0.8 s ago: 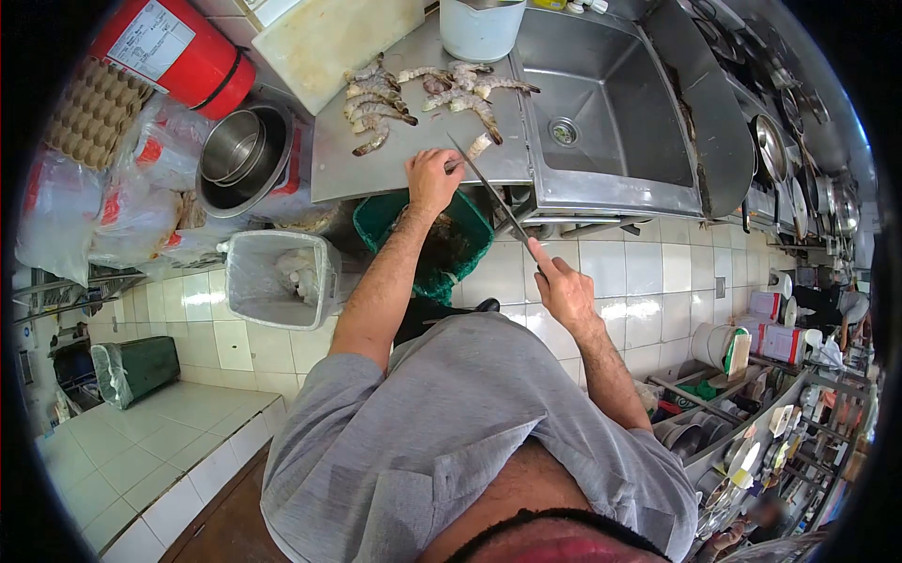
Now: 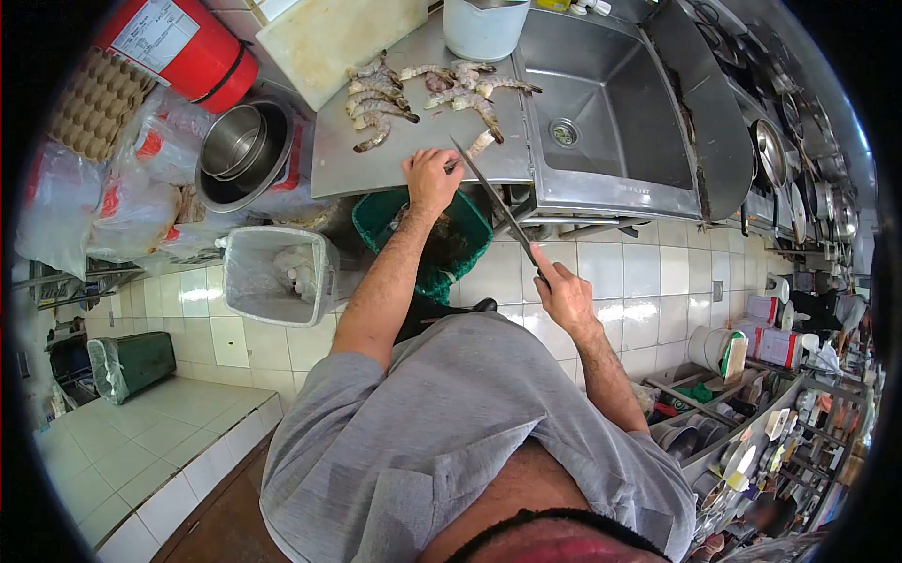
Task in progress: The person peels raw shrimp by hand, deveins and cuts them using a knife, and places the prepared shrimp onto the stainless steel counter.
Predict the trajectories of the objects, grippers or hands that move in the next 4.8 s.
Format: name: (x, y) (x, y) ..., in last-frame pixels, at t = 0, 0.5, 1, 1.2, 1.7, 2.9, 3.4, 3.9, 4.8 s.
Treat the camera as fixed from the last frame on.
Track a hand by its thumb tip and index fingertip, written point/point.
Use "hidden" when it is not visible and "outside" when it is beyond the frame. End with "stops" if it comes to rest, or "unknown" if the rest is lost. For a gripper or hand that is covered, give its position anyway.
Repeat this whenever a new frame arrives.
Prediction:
long kitchen knife with black handle: (505, 210) (500, 202) (505, 204) (503, 203) (518, 211) (522, 203) (526, 201) (521, 198) (513, 200)
raw shrimp: (474, 149) (474, 147) (451, 165) (472, 163) (471, 158) (453, 142) (477, 141) (477, 155) (475, 162)
left hand: (459, 166)/(454, 159) (455, 163)/(453, 155) (454, 164)/(453, 156) (454, 165)/(453, 156) (471, 166)/(472, 155) (463, 157)/(442, 133) (479, 162)/(471, 143) (480, 163)/(476, 148) (481, 166)/(476, 156)
right hand: (538, 282)/(534, 245) (528, 271)/(525, 232) (549, 275)/(538, 232) (545, 275)/(534, 233) (547, 283)/(545, 240) (537, 262)/(547, 219) (543, 261)/(547, 214) (553, 268)/(547, 226) (542, 270)/(538, 231)

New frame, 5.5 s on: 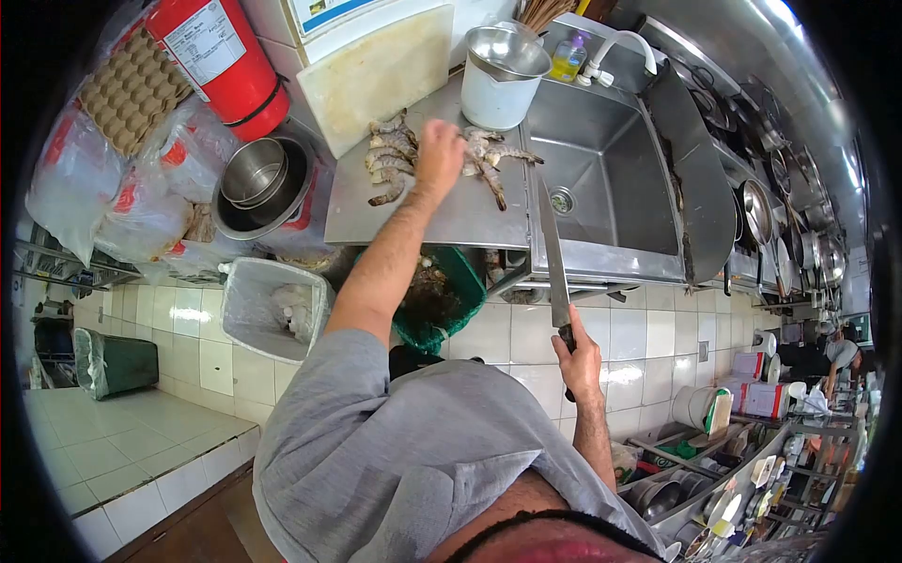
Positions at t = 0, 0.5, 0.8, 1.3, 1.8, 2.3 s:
long kitchen knife with black handle: (557, 279) (510, 277) (515, 281) (520, 280) (507, 290) (494, 275)
curved raw shrimp: (392, 189) (392, 189) (392, 189) (392, 189) (440, 211) (433, 214)
left hand: (460, 142)/(455, 132) (424, 204)/(420, 199) (405, 190)/(399, 190) (440, 249)/(429, 231) (440, 218)/(443, 200) (431, 223)/(442, 205)
right hand: (556, 340)/(572, 305) (521, 333)/(530, 297) (525, 334)/(534, 298) (529, 335)/(539, 298) (513, 335)/(519, 299) (503, 308)/(502, 274)

